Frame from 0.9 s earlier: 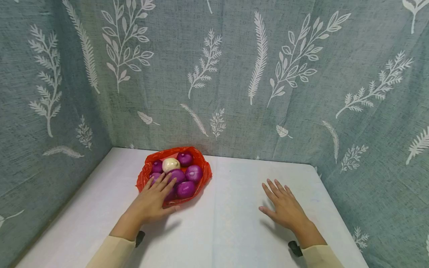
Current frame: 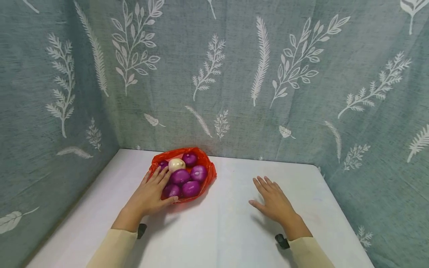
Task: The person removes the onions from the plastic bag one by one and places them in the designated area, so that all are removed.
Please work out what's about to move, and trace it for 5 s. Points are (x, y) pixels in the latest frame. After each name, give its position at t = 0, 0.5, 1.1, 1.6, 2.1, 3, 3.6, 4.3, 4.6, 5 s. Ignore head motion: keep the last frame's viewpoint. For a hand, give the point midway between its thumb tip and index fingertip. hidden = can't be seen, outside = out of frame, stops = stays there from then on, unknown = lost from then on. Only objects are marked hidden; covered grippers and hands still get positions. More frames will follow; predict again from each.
purple onion: (191, 188) (191, 188) (191, 188) (191, 188) (191, 188) (192, 188) (196, 185) (204, 180) (212, 179) (224, 175)
left hand: (169, 184) (156, 176) (157, 173) unknown
right hand: (246, 189) (230, 185) (209, 183) (193, 183) (191, 184) (189, 187) (192, 183) (201, 179) (208, 179) (220, 175)

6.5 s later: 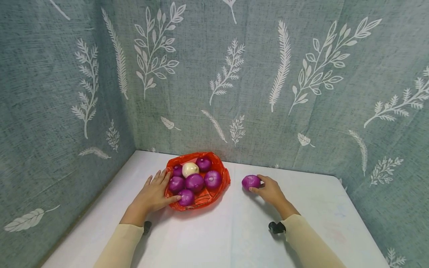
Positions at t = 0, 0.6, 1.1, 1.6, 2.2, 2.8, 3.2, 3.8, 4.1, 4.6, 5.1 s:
right hand: (248, 182) (245, 181) (245, 180) (246, 180) (248, 176) (235, 172) (225, 174) (213, 175) (210, 175) (209, 176) (208, 178)

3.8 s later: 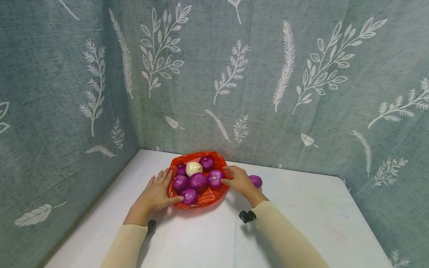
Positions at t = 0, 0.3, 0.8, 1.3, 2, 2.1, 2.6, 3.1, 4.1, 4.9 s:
purple onion: (216, 179) (216, 179) (216, 179) (216, 179) (216, 179) (215, 178) (218, 173) (229, 171) (249, 173) (262, 175)
right hand: (217, 174) (213, 174) (213, 175) (211, 177) (211, 178) (211, 177) (214, 171) (224, 170) (244, 171) (257, 175)

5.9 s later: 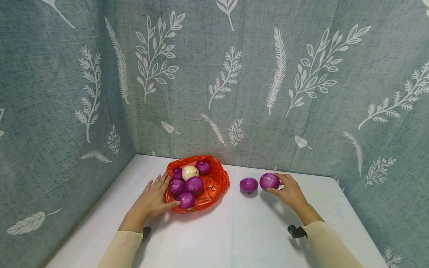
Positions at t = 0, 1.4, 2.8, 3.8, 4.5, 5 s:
right hand: (265, 181) (268, 185) (267, 186) (268, 183) (267, 177) (254, 174)

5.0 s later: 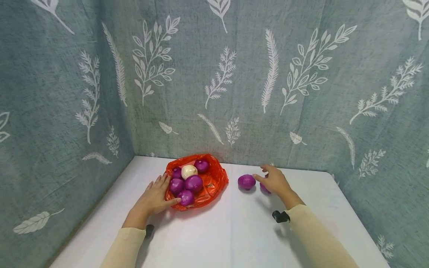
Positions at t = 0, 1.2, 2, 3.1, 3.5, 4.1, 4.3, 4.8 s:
right hand: (251, 170) (216, 170) (199, 172) (192, 178) (192, 179) (195, 183) stops

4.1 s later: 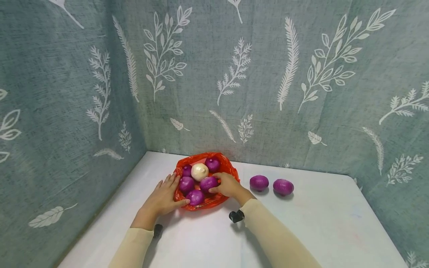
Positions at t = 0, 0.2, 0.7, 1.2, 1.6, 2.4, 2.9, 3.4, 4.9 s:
purple onion: (209, 185) (209, 185) (211, 183) (215, 180) (221, 177) (236, 174) (245, 173) (254, 173) (275, 174)
right hand: (205, 182) (205, 182) (208, 180) (211, 178) (217, 176) (232, 173) (241, 171) (250, 172) (271, 172)

